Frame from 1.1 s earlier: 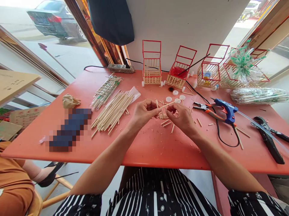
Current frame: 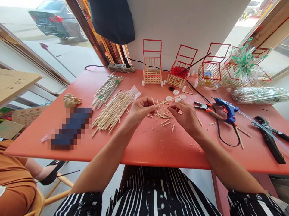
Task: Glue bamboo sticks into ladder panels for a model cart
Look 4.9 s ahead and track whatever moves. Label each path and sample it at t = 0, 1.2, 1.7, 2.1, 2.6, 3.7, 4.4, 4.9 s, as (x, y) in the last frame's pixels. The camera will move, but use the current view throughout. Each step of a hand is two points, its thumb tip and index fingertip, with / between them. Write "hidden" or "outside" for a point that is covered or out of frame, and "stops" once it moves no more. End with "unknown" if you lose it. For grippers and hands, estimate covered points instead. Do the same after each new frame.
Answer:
bamboo ladder panel: (166, 107) (166, 110) (166, 109) (166, 109) (162, 104) (151, 98) (153, 100) (154, 98)
left hand: (161, 106)/(154, 107) (164, 109)/(156, 110) (163, 109)/(157, 109) (164, 109)/(157, 110) (156, 104)/(150, 102) (141, 98)/(138, 99) (140, 100)/(139, 99) (150, 109)/(151, 111)
right hand: (169, 108)/(168, 111) (166, 111)/(168, 116) (166, 110)/(168, 115) (166, 110)/(168, 115) (175, 103)/(174, 108) (167, 115)/(164, 114) (162, 113)/(161, 114) (165, 117)/(165, 118)

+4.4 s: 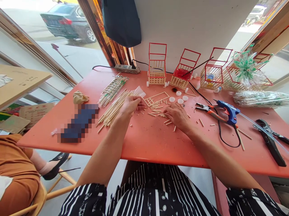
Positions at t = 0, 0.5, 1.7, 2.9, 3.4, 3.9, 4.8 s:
bamboo ladder panel: (156, 100) (158, 98) (163, 98) stops
short bamboo stick: hidden hidden (167, 113) (166, 109) (166, 108) (167, 105) (168, 103)
blue hot glue gun: (230, 110) (230, 110) (230, 110) (230, 112) (235, 105) (244, 92) (190, 110)
left hand: (144, 100)/(143, 99) (154, 109)/(154, 110) (155, 102)/(156, 99) (169, 110)/(167, 111) (168, 110)/(166, 111) (169, 108)/(166, 108) (169, 107)/(164, 106)
right hand: (165, 113)/(164, 114) (167, 117)/(167, 118) (169, 109)/(173, 113) (235, 110)/(237, 122) unknown

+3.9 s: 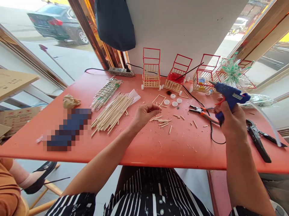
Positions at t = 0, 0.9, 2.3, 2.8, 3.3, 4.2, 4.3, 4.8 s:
short bamboo stick: (162, 108) (162, 106) (160, 106) (160, 107) (160, 106) (160, 106) (156, 107) (153, 105)
blue hot glue gun: (231, 95) (184, 112) (182, 113) (182, 113) (183, 112) (183, 112) (182, 113) (180, 115)
left hand: (164, 111)/(160, 110) (163, 110)/(158, 108) (164, 110)/(159, 108) (164, 110)/(159, 109) (163, 110)/(159, 109) (161, 108)/(158, 108) (158, 106)/(156, 107) (156, 102)/(152, 107)
right hand: (221, 99)/(219, 103) (178, 118)/(178, 117) (178, 119)/(181, 125) (178, 119)/(182, 127) (178, 119)/(183, 127) (178, 118)/(183, 126) (177, 119)/(182, 126) (176, 121)/(180, 125)

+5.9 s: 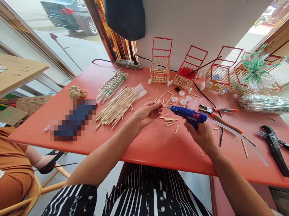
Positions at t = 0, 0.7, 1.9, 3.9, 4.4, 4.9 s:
short bamboo stick: (164, 106) (165, 105) (164, 102) (219, 143) (215, 138) (191, 128)
blue hot glue gun: (189, 115) (190, 115) (188, 115) hidden hidden (194, 106)
left hand: (161, 102)/(161, 105) (162, 103)/(161, 104) (160, 101)/(161, 102) (237, 141)/(216, 141) (226, 134)/(214, 137) (194, 122)/(187, 126)
right hand: (185, 122)/(189, 127) (184, 120)/(190, 127) (183, 122)/(183, 125) unknown

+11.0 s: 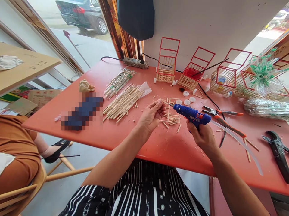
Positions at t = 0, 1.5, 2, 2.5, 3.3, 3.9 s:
short bamboo stick: (167, 103) (170, 109) (171, 110) (171, 111) (175, 114) (176, 115)
blue hot glue gun: (192, 115) hidden (241, 118) (235, 119) (240, 119) (240, 119)
left hand: (163, 100)/(162, 102) (172, 107)/(168, 108) (175, 108)/(169, 109) (176, 110)/(169, 111) (181, 115)/(176, 116) (184, 113)/(175, 117)

